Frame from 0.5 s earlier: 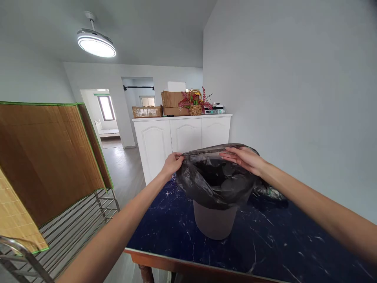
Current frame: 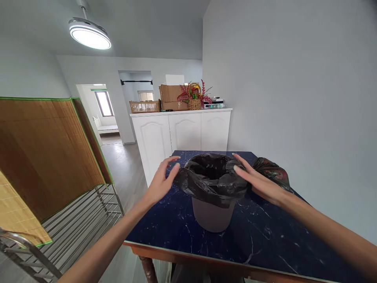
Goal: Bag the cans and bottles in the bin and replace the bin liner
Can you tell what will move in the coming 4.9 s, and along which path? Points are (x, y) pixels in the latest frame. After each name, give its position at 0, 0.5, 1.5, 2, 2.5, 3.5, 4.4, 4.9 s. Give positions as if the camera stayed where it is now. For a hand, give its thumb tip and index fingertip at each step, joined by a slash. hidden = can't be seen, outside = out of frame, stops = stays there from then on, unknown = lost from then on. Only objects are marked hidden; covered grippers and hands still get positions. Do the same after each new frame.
black bin liner: (212, 179) (215, 187) hidden hidden (324, 197) stops
grey plastic bin: (213, 204) (213, 204) hidden hidden (313, 219) stops
left hand: (177, 167)/(178, 160) (191, 231)/(193, 218) (165, 213)/(164, 206) (165, 213)/(165, 205) (172, 210)/(173, 196) (183, 181)/(180, 174) stops

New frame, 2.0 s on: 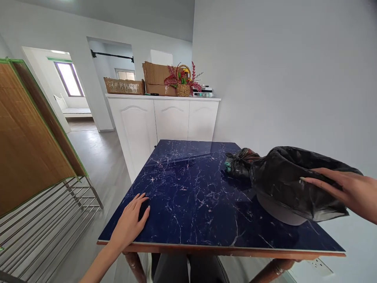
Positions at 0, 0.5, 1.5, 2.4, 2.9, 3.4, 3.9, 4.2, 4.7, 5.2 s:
used black garbage bag: (242, 164) (242, 164) (242, 164) (242, 164) (242, 164) (242, 164) (242, 161) (224, 160) (193, 162) (195, 163)
left hand: (150, 209)/(149, 200) (158, 204)/(159, 190) (169, 173)/(166, 166) (168, 174)/(166, 167) (168, 174)/(166, 167) (168, 174)/(166, 167) (168, 174)/(166, 168) (168, 174)/(167, 168) (181, 172)/(183, 167) (189, 181)/(192, 176)

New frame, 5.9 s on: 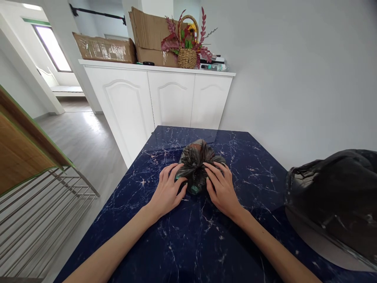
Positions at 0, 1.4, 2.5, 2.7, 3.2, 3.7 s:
used black garbage bag: (200, 165) (202, 174) (206, 184) (206, 189) (201, 209) (198, 206)
left hand: (186, 185)/(189, 180) (178, 182)/(184, 183) (167, 217)/(172, 224) (163, 228)/(172, 236) (160, 260)/(158, 259) (158, 221)/(154, 196)
right hand: (207, 181)/(201, 167) (224, 169)/(225, 171) (214, 203)/(213, 200) (198, 206)/(190, 204) (213, 229)/(210, 209) (230, 186)/(226, 183)

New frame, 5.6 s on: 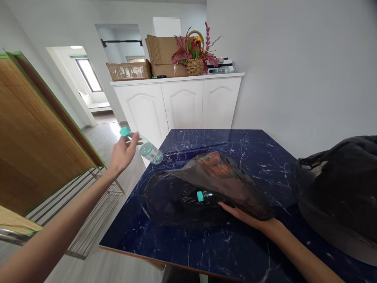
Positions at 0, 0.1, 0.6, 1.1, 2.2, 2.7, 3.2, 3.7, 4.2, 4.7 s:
used black garbage bag: (206, 190) (206, 191) (204, 197) (217, 199) hidden (214, 190) (215, 181) (214, 198) stops
clear bottle with teal cap: (143, 146) (148, 150) (151, 154) stops
clear bottle with teal cap: (213, 197) (212, 200) (227, 208) (207, 187) (141, 163) (138, 161) stops
orange soda can: hidden hidden hidden hidden hidden hidden hidden (206, 169) (120, 189) (131, 194)
orange soda can: hidden hidden hidden hidden hidden hidden (217, 176) (228, 166) (214, 183) (155, 177)
left hand: (139, 133)/(138, 139) (151, 138)/(145, 143) (156, 143)/(148, 143) (195, 205)/(188, 191) (150, 171)/(138, 164) (209, 210)/(217, 204) (204, 169)/(203, 167) (207, 178)/(205, 161) (120, 198)/(112, 177) (135, 193)/(123, 176)
right hand: (231, 203)/(215, 203) (230, 202)/(214, 198) (230, 221)/(215, 189) (210, 186)/(197, 168) unknown

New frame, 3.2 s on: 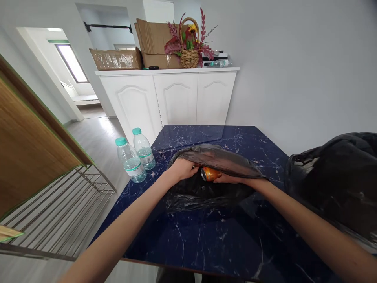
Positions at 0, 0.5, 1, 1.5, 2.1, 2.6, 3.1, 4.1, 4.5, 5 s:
used black garbage bag: (209, 179) (209, 197) (209, 197) (209, 197) (209, 197) (202, 198) (204, 239) (204, 240) (217, 240) (214, 225)
orange soda can: hidden (200, 167) (108, 192) (122, 195) (123, 191) (122, 186) stops
orange soda can: (211, 174) (223, 164) (210, 181) (149, 176) (144, 182) (143, 178) stops
left hand: (198, 167)/(198, 165) (202, 177)/(200, 159) (104, 205)/(94, 180) (125, 195)/(111, 177) (122, 197)/(102, 177) (169, 215)/(162, 194) (125, 225)/(131, 206) unknown
right hand: (209, 182)/(204, 166) (223, 169)/(216, 151) (217, 190)/(196, 163) (133, 187)/(144, 165) (143, 198)/(144, 169) (236, 185)/(231, 182) (268, 216)/(247, 201) (278, 239)/(254, 219) (308, 260)/(273, 241) (239, 212)/(232, 206)

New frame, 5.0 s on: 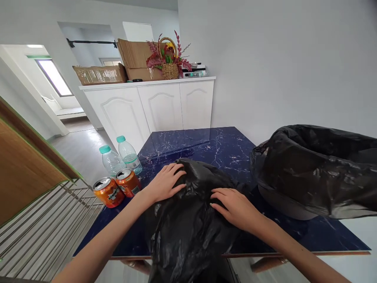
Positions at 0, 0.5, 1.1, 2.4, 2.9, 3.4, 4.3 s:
used black garbage bag: (193, 216) (195, 200) (190, 207) (192, 196) (193, 207) (192, 228) (204, 222)
left hand: (184, 183)/(185, 175) (178, 183)/(178, 174) (164, 198)/(170, 184) (165, 213)/(175, 194) (142, 253)/(161, 229) (155, 279)/(177, 271) (189, 269)/(197, 217)
right hand: (213, 202)/(210, 199) (187, 271)/(176, 224) (222, 253)/(200, 243) (208, 191)/(202, 177) (191, 255)/(179, 214) (197, 224)/(187, 216) (209, 259)/(196, 226)

